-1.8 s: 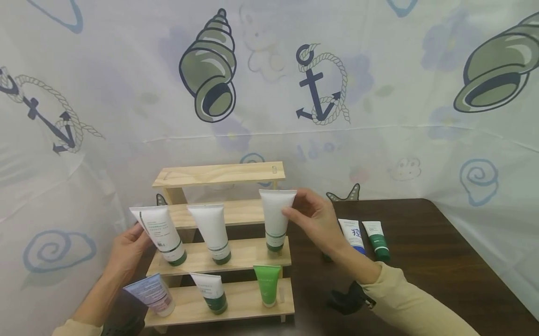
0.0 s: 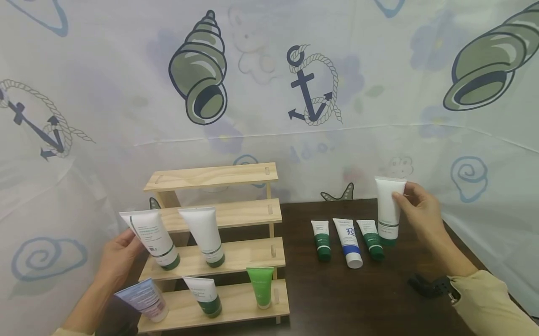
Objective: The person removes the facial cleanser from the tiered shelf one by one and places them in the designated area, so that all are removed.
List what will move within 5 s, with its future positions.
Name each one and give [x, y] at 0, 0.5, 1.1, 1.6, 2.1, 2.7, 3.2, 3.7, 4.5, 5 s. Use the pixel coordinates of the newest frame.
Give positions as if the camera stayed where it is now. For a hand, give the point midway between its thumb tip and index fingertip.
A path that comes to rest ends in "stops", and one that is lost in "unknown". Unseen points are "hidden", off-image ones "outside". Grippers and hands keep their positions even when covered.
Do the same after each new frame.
large white tube with dark green cap: [389, 209] [404, 228] [400, 238] stops
right hand: [388, 190] [399, 204] [395, 216] [393, 219] [392, 220] [393, 223] [394, 225] stops

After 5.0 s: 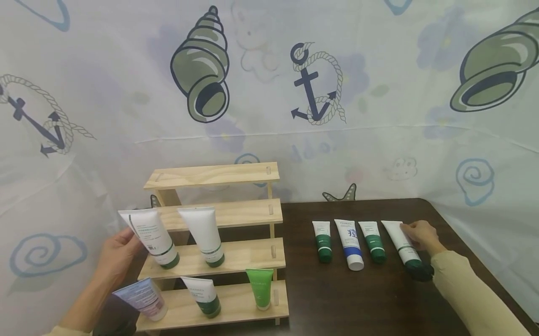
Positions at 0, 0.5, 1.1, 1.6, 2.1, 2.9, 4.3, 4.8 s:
large white tube with dark green cap: [205, 237] [205, 237] [205, 237] [205, 237] [205, 237] [210, 234] [391, 206] [422, 215]
right hand: [400, 228] [401, 212] [321, 185] [244, 206] [206, 216] [203, 217] [392, 186] [422, 194]

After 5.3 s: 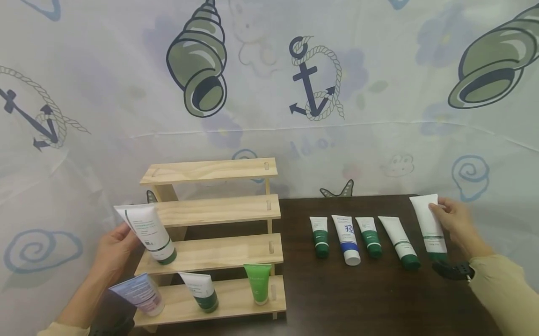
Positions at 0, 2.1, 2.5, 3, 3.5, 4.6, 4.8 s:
large white tube with dark green cap: [430, 228] [425, 237] [426, 237] [427, 241] stops
right hand: [425, 202] [418, 219] [420, 219] unknown

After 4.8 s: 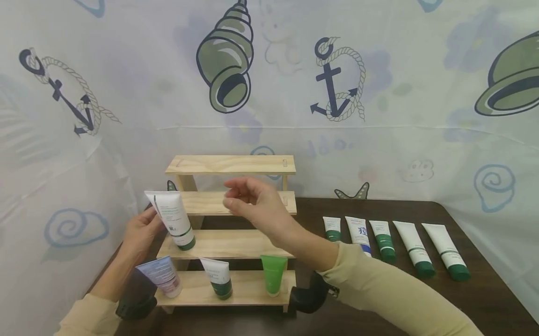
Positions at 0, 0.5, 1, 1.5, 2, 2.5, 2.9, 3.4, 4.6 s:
white printed tube with green stripe and cap: [174, 219] [174, 219] [173, 219] [174, 219] [179, 216] [195, 207] [238, 190] [316, 184] [344, 288]
right hand: [219, 193] [179, 201] [169, 199] [167, 201] [174, 198] [197, 191] [245, 179] [323, 175] [339, 259]

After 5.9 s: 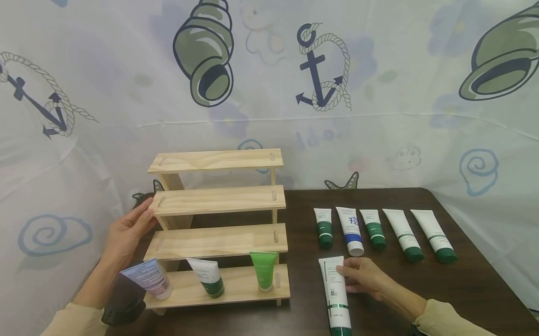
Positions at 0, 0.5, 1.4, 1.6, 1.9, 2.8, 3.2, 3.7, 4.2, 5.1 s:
bright green tube: [264, 270] [264, 270] [264, 270] [264, 270] [264, 270] [264, 270] [263, 270] [264, 269] [279, 263] [366, 266]
right hand: [329, 268] [329, 270] [332, 274] [333, 274] [338, 264] [275, 251] [260, 258] [259, 258] [276, 248] [360, 239]

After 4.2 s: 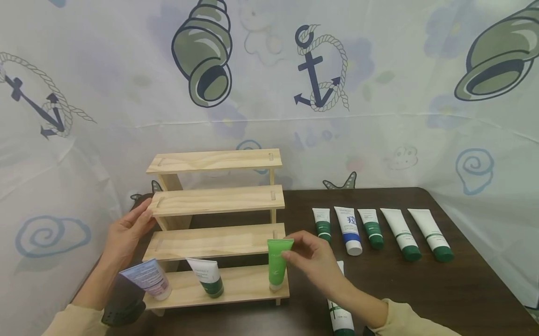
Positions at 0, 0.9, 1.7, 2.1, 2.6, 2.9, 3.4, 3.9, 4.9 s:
bright green tube: [278, 262] [365, 265] [365, 294] [365, 293] [366, 293] [366, 294] [366, 294] [367, 294] [371, 305]
right hand: [276, 248] [358, 238] [355, 267] [354, 267] [355, 268] [356, 269] [356, 268] [358, 267] [299, 236]

